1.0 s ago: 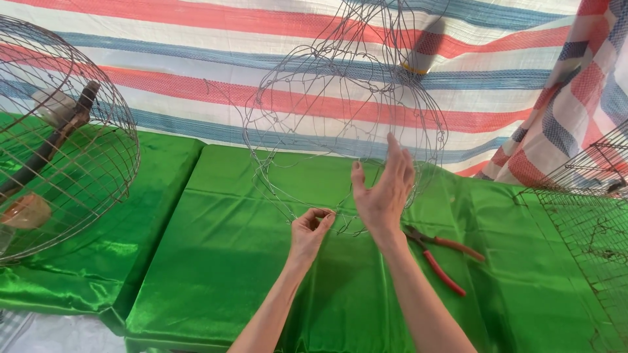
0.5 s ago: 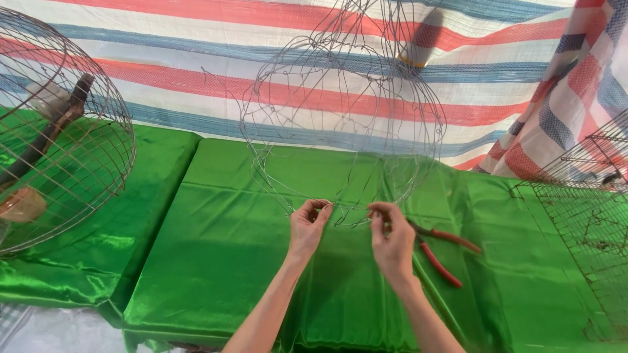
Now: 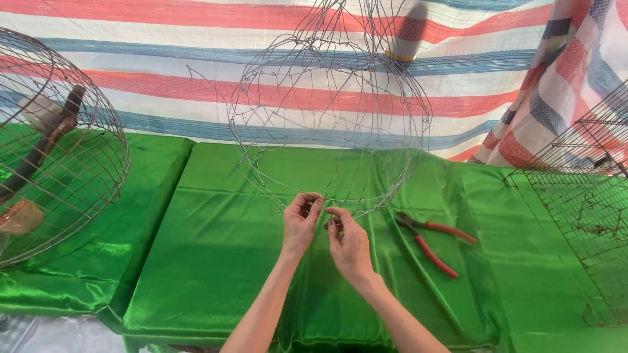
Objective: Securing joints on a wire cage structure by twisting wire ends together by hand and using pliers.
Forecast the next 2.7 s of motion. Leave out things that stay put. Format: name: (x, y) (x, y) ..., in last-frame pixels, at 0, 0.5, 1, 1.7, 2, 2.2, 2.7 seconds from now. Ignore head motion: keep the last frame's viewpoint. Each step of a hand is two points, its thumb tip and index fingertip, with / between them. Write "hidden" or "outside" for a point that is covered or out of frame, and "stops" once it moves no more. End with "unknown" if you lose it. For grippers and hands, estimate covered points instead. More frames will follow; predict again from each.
left hand: (323, 200)/(323, 200) (325, 197)/(324, 196) (323, 196)/(323, 194) (320, 197)/(310, 190) (320, 199)/(314, 194) (323, 198)/(320, 194) (321, 201)/(323, 197)
right hand: (331, 225)/(325, 213) (331, 213)/(323, 204) (322, 194)/(322, 195) (324, 191)/(324, 189) stops

